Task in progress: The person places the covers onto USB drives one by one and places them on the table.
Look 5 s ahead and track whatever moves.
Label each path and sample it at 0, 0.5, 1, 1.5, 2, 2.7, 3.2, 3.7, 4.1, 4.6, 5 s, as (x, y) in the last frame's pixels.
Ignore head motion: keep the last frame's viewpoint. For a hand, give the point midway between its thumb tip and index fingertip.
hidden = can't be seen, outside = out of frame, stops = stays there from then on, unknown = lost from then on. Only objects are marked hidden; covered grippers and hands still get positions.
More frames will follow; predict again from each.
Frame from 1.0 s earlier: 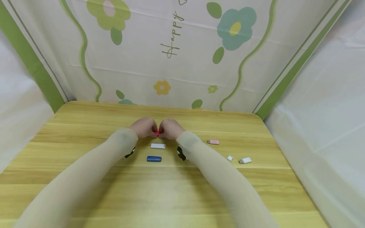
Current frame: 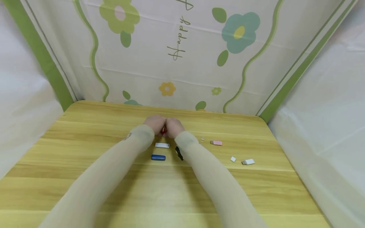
purple USB drive: hidden hidden hidden hidden (194, 146) (193, 145) (198, 148) (204, 164) (204, 167) (208, 163) (203, 164)
clear USB cap: hidden hidden hidden hidden (188, 133) hidden hidden hidden hidden (188, 151) (183, 160)
left hand: (160, 132) (160, 131) (160, 132) (159, 134) (181, 134) (188, 134) (185, 136) (185, 139) (185, 142) (188, 155) (184, 164)
right hand: (164, 134) (164, 134) (164, 134) (171, 129) (196, 136) (193, 148) (198, 152) (207, 167) (205, 171) (208, 167) (202, 169)

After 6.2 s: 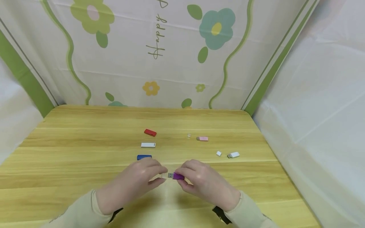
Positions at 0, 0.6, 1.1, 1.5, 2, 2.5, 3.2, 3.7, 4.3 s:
purple USB drive: (177, 176) (175, 180) (173, 180) (172, 181) (168, 182) (163, 182) (157, 183) (151, 182) (145, 172)
clear USB cap: (164, 175) (162, 180) (160, 181) (158, 181) (157, 182) (155, 182) (151, 183) (145, 182) (140, 172)
left hand: (166, 180) (162, 184) (160, 185) (158, 186) (157, 186) (154, 186) (148, 187) (144, 186) (137, 175)
right hand: (176, 180) (173, 184) (171, 185) (169, 186) (165, 186) (159, 187) (154, 186) (147, 184) (142, 175)

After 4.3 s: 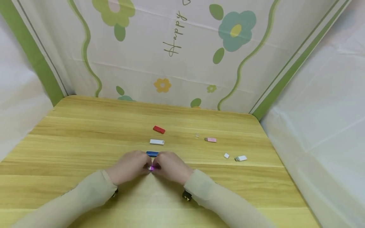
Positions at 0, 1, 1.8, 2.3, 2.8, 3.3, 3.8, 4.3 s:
pink USB drive: (211, 140) (211, 140) (211, 140) (212, 139) (213, 140) (213, 143) (211, 147) (205, 146)
clear USB cap: (197, 136) (197, 136) (197, 136) (200, 133) hidden hidden hidden (185, 140)
left hand: (148, 171) (148, 170) (191, 140) (200, 134) (198, 136) (197, 137) (190, 140) (183, 142)
right hand: (152, 172) (155, 173) (211, 140) (210, 140) (213, 143) (214, 146) (212, 151) (206, 151)

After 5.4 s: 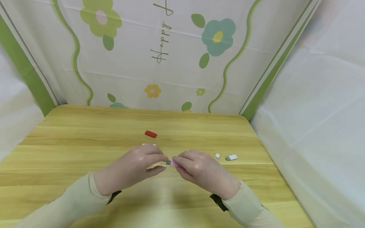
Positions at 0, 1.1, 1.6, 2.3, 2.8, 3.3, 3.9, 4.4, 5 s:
pink USB drive: (173, 163) (173, 165) (172, 165) (171, 165) (171, 165) (172, 166) (174, 161) (179, 147) (177, 141)
clear USB cap: (163, 163) (162, 165) (161, 165) (165, 164) (165, 165) (166, 165) (170, 161) (175, 146) (174, 141)
left hand: (165, 167) (165, 169) (164, 169) (164, 168) (167, 168) (166, 168) (169, 165) (175, 152) (171, 142)
right hand: (173, 165) (173, 168) (172, 168) (171, 168) (171, 167) (171, 167) (173, 164) (177, 150) (175, 144)

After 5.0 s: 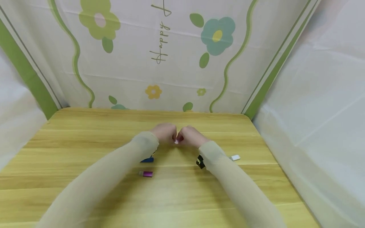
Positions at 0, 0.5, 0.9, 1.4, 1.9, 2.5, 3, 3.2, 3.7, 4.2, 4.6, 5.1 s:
white USB drive: (235, 158) (235, 158) (235, 158) (235, 158) (235, 158) (235, 158) (234, 158) (234, 158) (235, 160) (233, 158) (226, 158) (198, 161)
white USB cap: (218, 156) (218, 156) (218, 156) (218, 156) (218, 156) (218, 156) (218, 156) (220, 156) (221, 158) (216, 159) (209, 155) (179, 159)
left hand: (172, 143) (172, 144) (174, 143) (174, 143) (170, 145) (195, 147) (219, 157) (220, 159) (219, 159) (214, 160) (206, 157) (178, 162)
right hand: (176, 144) (177, 144) (179, 142) (179, 142) (176, 145) (220, 143) (235, 159) (235, 161) (236, 164) (235, 164) (226, 162) (199, 164)

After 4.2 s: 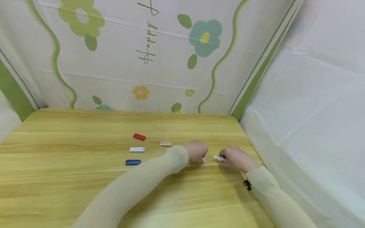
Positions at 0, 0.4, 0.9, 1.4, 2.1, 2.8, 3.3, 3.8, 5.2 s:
white USB drive: (221, 158) (214, 158) (187, 162) (168, 167) (162, 167) (158, 168) (159, 171) (163, 175) (166, 156)
white USB cap: (204, 160) (197, 155) (169, 159) (156, 166) (154, 166) (151, 168) (154, 171) (158, 175) (164, 156)
left hand: (202, 161) (194, 158) (166, 163) (153, 170) (150, 170) (147, 172) (148, 176) (156, 179) (161, 157)
right hand: (223, 163) (214, 162) (187, 165) (169, 170) (161, 170) (157, 171) (157, 174) (161, 178) (165, 159)

